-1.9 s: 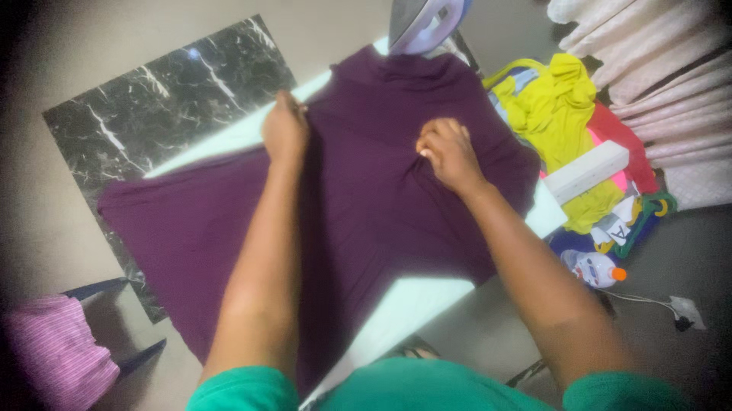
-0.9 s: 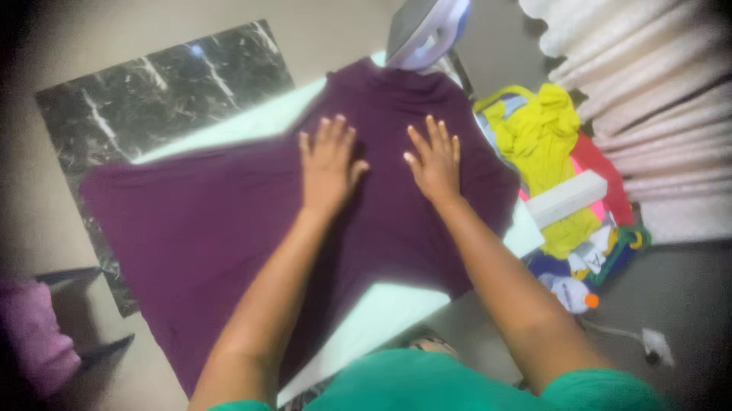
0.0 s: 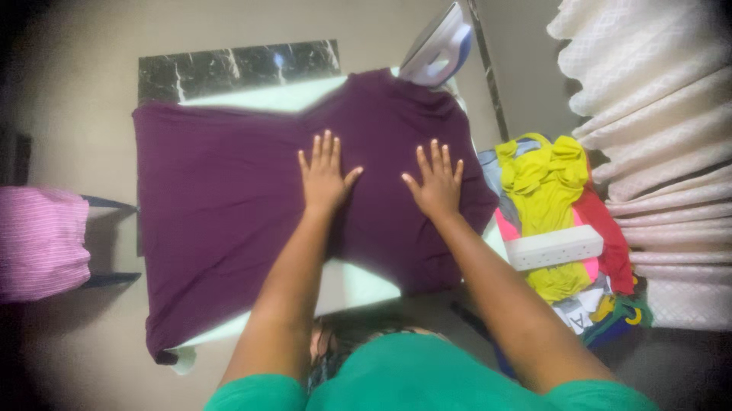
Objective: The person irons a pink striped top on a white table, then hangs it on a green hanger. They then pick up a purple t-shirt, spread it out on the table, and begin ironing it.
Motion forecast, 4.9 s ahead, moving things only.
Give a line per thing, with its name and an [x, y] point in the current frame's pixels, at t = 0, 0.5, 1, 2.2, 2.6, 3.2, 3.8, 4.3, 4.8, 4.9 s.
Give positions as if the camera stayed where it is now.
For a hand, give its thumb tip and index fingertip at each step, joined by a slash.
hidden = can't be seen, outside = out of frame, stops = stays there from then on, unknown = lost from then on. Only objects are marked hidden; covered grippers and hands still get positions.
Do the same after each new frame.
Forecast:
purple short-sleeved top: [307, 203] [310, 203] [304, 200] [296, 181] [296, 181] [296, 181] [305, 182] [317, 176] stops
white and blue iron: [437, 49] [437, 49] [437, 49] [429, 26] [499, 23] [404, 233] [386, 271] [379, 267] [392, 278] [390, 280]
left hand: [362, 167]/[334, 137] [364, 174]/[349, 145] [337, 141]/[319, 114] [377, 203]/[354, 146] [372, 209]/[351, 147] [362, 176]/[347, 139] [322, 255]/[321, 252] [338, 248]/[332, 240] [338, 233]/[333, 230] [336, 231]/[331, 230]
right hand: [404, 176]/[419, 147] [368, 170]/[376, 140] [374, 168]/[394, 135] [438, 38]/[451, 22] [503, 12]/outside [420, 203]/[426, 175] [395, 228]/[406, 207] [382, 224]/[388, 200] [397, 236]/[395, 209] [396, 240]/[392, 214]

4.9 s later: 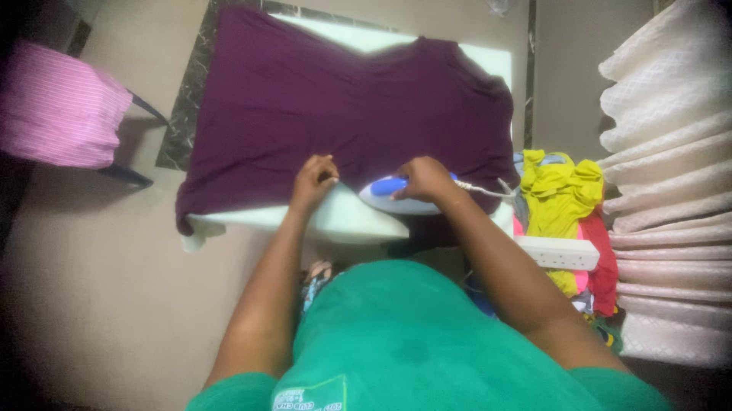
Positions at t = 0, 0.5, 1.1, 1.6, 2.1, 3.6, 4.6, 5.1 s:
purple short-sleeved top: [341, 126] [337, 124] [337, 126] [341, 125] [368, 132] stops
white and blue iron: [403, 194] [425, 181] [423, 175] [432, 168] [428, 164] [486, 127] [582, 242] [595, 205]
left hand: [336, 180]/[333, 178] [334, 183]/[329, 177] [328, 180]/[326, 181] [325, 181]/[326, 180] [340, 158]/[339, 150] [378, 176]/[377, 119] [377, 157]/[380, 112] [374, 165]/[377, 128]
right hand: [393, 199]/[395, 176] [413, 177]/[425, 159] [409, 173]/[419, 155] [422, 157]/[436, 148] [422, 157]/[434, 144] [476, 145]/[479, 128] [557, 241]/[572, 227] [570, 201]/[588, 185]

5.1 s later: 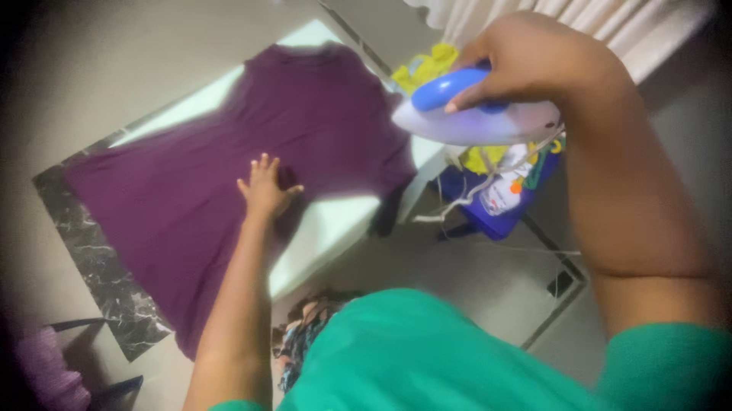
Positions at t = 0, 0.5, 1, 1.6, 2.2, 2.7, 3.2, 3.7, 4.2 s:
white and blue iron: [475, 111] [368, 70] [397, 152] [396, 175] [413, 174] [403, 180] [422, 173] [387, 139] [315, 126]
left hand: [302, 189]/[274, 157] [299, 184]/[276, 155] [340, 153]/[331, 125] [356, 140]/[342, 112] [354, 139]/[340, 112] [353, 136]/[340, 110] [342, 128]/[332, 105] [292, 161]/[262, 134] [289, 160]/[252, 136]
right hand: [458, 111]/[462, 76] [354, 60]/[364, 37] [391, 134]/[389, 121] [395, 164]/[396, 143] [413, 163]/[415, 144] [404, 171]/[402, 152] [421, 161]/[420, 143] [381, 137]/[374, 114] [305, 112]/[303, 96]

